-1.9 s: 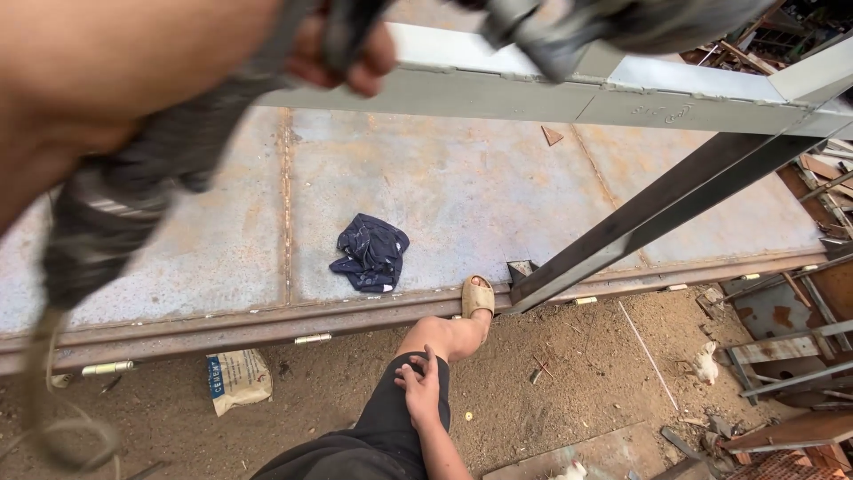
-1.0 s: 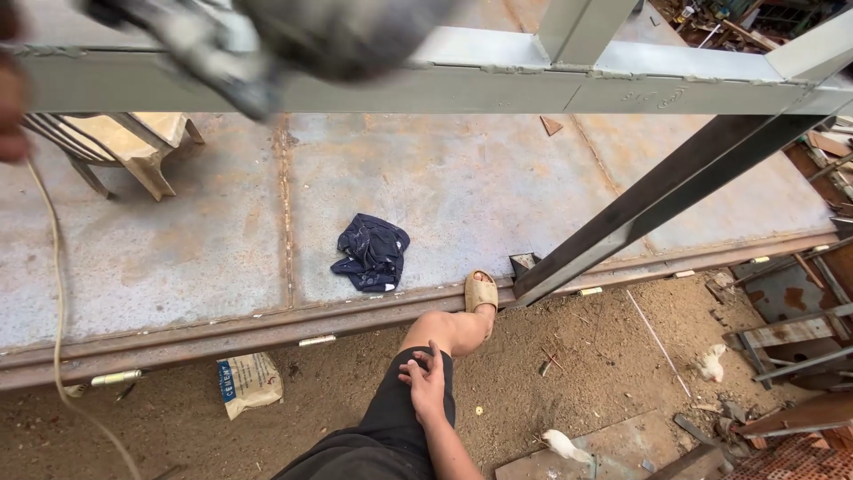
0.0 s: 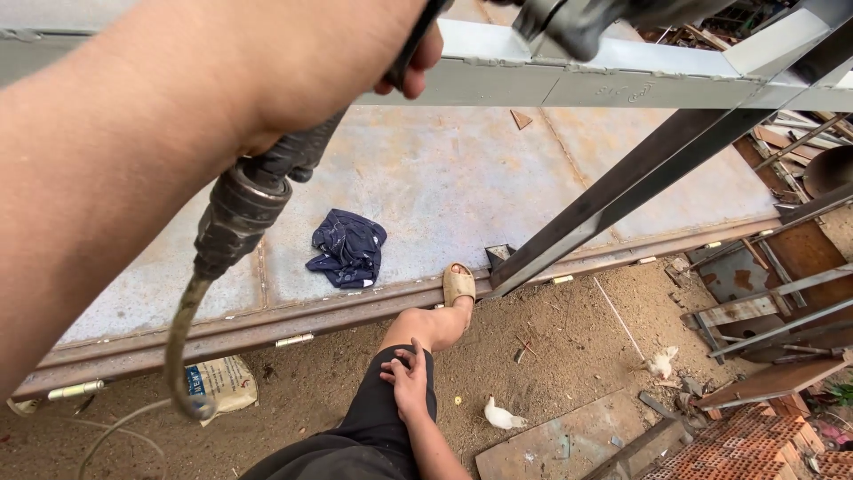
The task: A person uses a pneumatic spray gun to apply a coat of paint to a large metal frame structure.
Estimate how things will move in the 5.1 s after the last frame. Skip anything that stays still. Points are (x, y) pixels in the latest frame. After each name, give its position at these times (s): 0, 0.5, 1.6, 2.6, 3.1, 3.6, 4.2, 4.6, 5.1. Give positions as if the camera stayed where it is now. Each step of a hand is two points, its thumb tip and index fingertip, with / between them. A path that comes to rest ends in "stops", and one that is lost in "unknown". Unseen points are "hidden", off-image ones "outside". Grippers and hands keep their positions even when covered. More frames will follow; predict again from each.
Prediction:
gray metal spray gun with paint cup: (426, 20) (247, 36) (435, 252) (542, 306) (508, 342) (592, 243) (455, 62) (483, 39) (446, 50)
thin beige air hose: (180, 400) (69, 476) outside (285, 397) (331, 397) (294, 402) (243, 402) (243, 379) (274, 403)
left hand: (425, 2)/(431, 51) (207, 5)/(267, 58) (312, 392)/(402, 268) (303, 287)/(397, 235) (351, 318)/(404, 285) (318, 321)/(402, 241) (413, 454)/(427, 445) (398, 468)/(415, 450) (390, 445)/(397, 429)
right hand: (396, 360)/(413, 339) (398, 358)/(416, 339) (443, 364)/(441, 311) (514, 361)/(528, 295) (531, 402)/(481, 360) (619, 330)/(626, 248) (483, 150)/(434, 26) (489, 117)/(452, 23) (437, 130)/(443, 122)

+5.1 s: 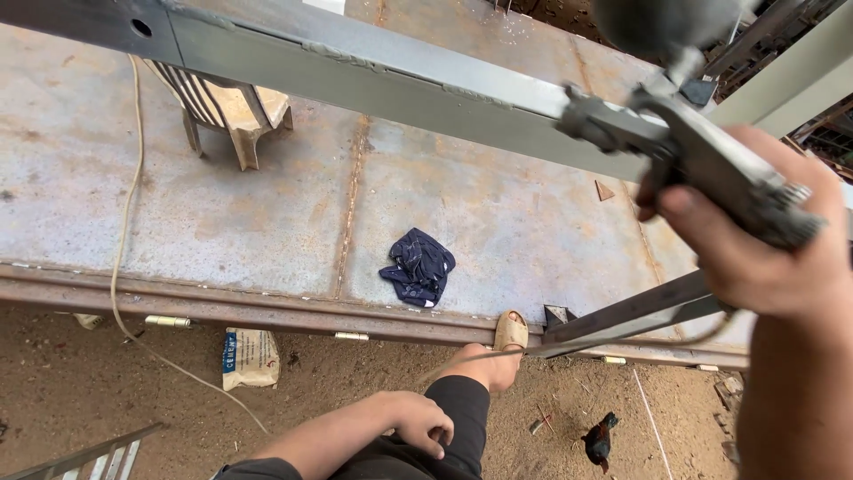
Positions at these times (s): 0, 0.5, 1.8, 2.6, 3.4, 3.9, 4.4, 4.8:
gray metal spray gun with paint cup: (686, 140) (658, 123) (664, 113) (535, 75) outside (520, 311) (549, 312) (530, 351)
thin beige air hose: (446, 365) (428, 339) (399, 380) (337, 358) (244, 333) (401, 398) (335, 370) (360, 388)
left hand: (440, 457)/(445, 444) (425, 467)/(426, 455) (394, 444)/(383, 438) (386, 420)/(374, 420) (389, 427)/(377, 422) (417, 411)/(394, 415) (489, 397)/(523, 367) (498, 407)/(513, 413)
right hand: (661, 194)/(654, 188) (629, 179)/(631, 177) (649, 180)/(646, 125) (524, 130)/(521, 78) (422, 82)/outside (492, 354)/(507, 305) (521, 359)/(533, 308) (507, 378)/(492, 346)

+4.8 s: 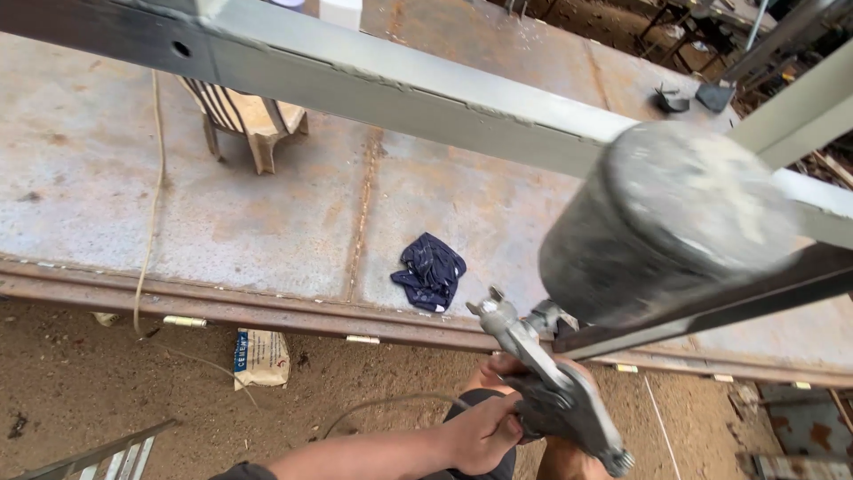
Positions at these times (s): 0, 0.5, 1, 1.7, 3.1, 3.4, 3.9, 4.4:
gray metal spray gun with paint cup: (549, 369) (631, 428) (623, 424) (628, 378) (646, 361) (729, 371) (744, 377) (763, 391)
thin beige air hose: (380, 401) (508, 452) (515, 444) (489, 364) (500, 382) (483, 351) (499, 379) (517, 360)
left hand: (516, 424)/(530, 429) (535, 406)/(528, 401) (502, 428)/(489, 425) (458, 479)/(452, 468) (432, 465)/(423, 457) (367, 415)/(359, 410) (277, 404)/(267, 410) (311, 413)/(298, 415)
right hand: (527, 396)/(510, 362) (595, 457)/(589, 434) (591, 452)/(586, 438) (602, 405)/(620, 371) (617, 381)/(635, 346) (685, 385)/(693, 355) (703, 388)/(759, 370) (730, 408)/(776, 385)

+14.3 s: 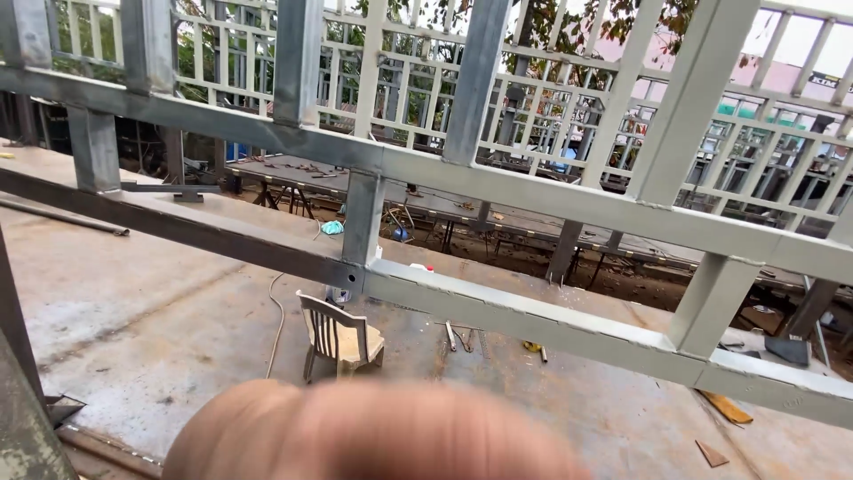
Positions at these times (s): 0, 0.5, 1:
thin beige air hose: (277, 327) (277, 327) (286, 404)

